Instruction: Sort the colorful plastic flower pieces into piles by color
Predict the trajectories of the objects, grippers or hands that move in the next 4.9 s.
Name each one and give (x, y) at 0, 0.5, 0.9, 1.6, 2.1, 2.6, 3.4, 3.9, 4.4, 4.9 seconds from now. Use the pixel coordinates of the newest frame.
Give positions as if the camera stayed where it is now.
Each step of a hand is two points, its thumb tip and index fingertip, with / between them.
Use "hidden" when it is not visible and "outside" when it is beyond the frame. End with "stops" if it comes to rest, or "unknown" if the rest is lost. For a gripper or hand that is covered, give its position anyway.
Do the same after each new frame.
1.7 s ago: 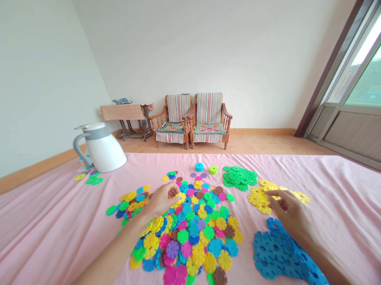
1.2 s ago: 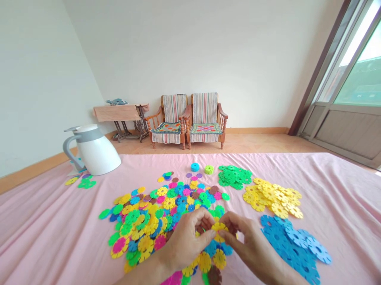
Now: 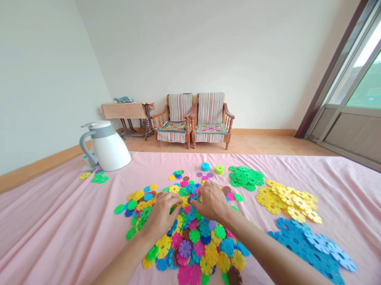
blue plastic flower piece: hidden (193, 197) (261, 230) hidden hidden hidden hidden hidden hidden hidden
yellow plastic flower piece: hidden hidden hidden hidden hidden (188, 211) (187, 210) (210, 197) hidden hidden
left hand: (181, 205)/(185, 204) (181, 205)/(185, 205) (181, 205)/(184, 208) (182, 205)/(183, 206) (182, 206)/(183, 207) (175, 199)/(179, 200) (171, 198)/(176, 199) (171, 197)/(175, 198) (163, 192)/(167, 190) (161, 190)/(164, 189)
right hand: (195, 200)/(200, 197) (195, 194)/(195, 195) (254, 217)/(257, 221) (294, 207)/(292, 197) (289, 195)/(288, 189) (212, 209)/(206, 207) (191, 219)/(190, 206) (213, 193)/(217, 195) (272, 189)/(270, 187) (156, 277)/(148, 250)

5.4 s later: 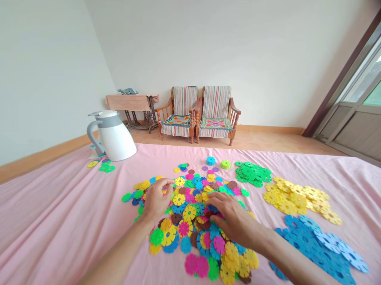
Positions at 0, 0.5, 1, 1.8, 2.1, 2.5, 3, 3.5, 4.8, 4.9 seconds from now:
yellow plastic flower piece: hidden hidden hidden (242, 215) (230, 235) (230, 251) (235, 238) hidden hidden hidden
right hand: (214, 217)/(206, 210) (216, 203)/(208, 200) (217, 192)/(214, 198) (241, 227)/(234, 218) (239, 232)/(235, 229) (246, 237)/(238, 229) (240, 234)/(239, 236) (285, 182)/(281, 180) (300, 182)/(301, 178) (298, 182)/(299, 178)

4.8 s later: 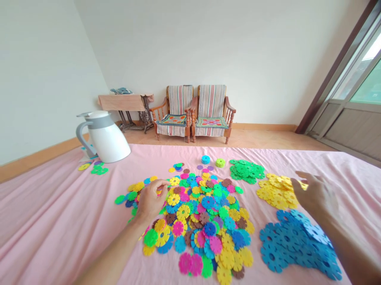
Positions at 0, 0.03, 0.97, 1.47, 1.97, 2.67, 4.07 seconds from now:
yellow plastic flower piece: (174, 181) (174, 181) (177, 182) (221, 211) hidden hidden hidden
green plastic flower piece: hidden hidden hidden hidden hidden (190, 184) (245, 164)
left hand: (166, 186)/(170, 185) (165, 186)/(170, 184) (176, 182)/(178, 190) (216, 207)/(218, 210) (183, 186)/(189, 183) (196, 190)/(198, 182) (183, 196)/(189, 194)
right hand: (291, 178)/(293, 174) (289, 177)/(290, 174) (247, 191)/(241, 189) (226, 210)/(229, 215) (289, 178)/(289, 175) (266, 181)/(261, 179) (251, 166)/(247, 164)

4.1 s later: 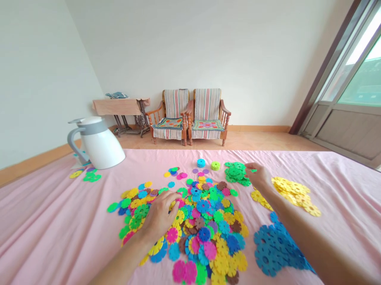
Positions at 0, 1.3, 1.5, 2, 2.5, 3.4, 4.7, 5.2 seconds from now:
green plastic flower piece: hidden (217, 182) (237, 168) hidden hidden hidden hidden hidden
right hand: (245, 169)/(241, 167) (219, 184)/(219, 188) (240, 170)/(239, 172) (211, 182)/(208, 179) (211, 187)/(209, 189) (217, 190)/(214, 190) (260, 180)/(257, 179) (193, 195)/(186, 188)

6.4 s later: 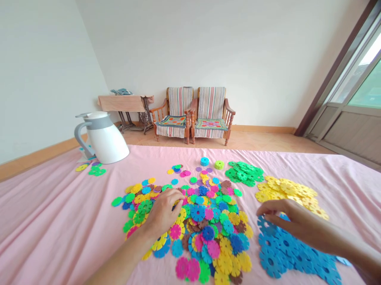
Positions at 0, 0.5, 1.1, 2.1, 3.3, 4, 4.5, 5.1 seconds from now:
green plastic flower piece: hidden hidden hidden hidden hidden (191, 199) (239, 167) hidden
left hand: (182, 200)/(187, 201) (182, 199)/(188, 201) (182, 200)/(187, 202) (173, 192)/(178, 192) (182, 205)/(188, 200) (187, 200)/(192, 200) (180, 194)/(185, 193) (180, 216)/(181, 212)
right hand: (266, 215)/(259, 216) (212, 220)/(203, 217) (220, 205)/(214, 207) (190, 221)/(187, 214) (275, 227)/(267, 226) (197, 205)/(195, 207) (245, 167)/(241, 166) (233, 189)/(228, 189)

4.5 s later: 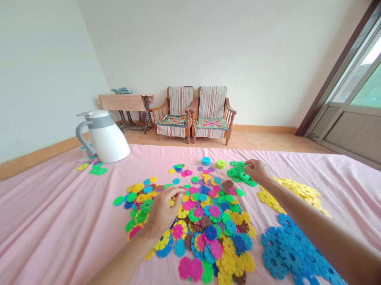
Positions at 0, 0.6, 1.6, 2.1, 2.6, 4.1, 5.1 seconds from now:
yellow plastic flower piece: hidden (181, 211) (256, 186) hidden hidden hidden hidden
left hand: (182, 193)/(187, 193) (183, 215)/(183, 211) (196, 218)/(201, 215) (191, 219)/(196, 216) (196, 215)/(201, 209) (185, 184)/(188, 185) (221, 196)/(219, 206)
right hand: (247, 167)/(243, 165) (235, 189)/(230, 189) (259, 186)/(258, 187) (306, 183)/(306, 180) (276, 183)/(273, 181) (260, 189)/(255, 191) (242, 204)/(239, 204)

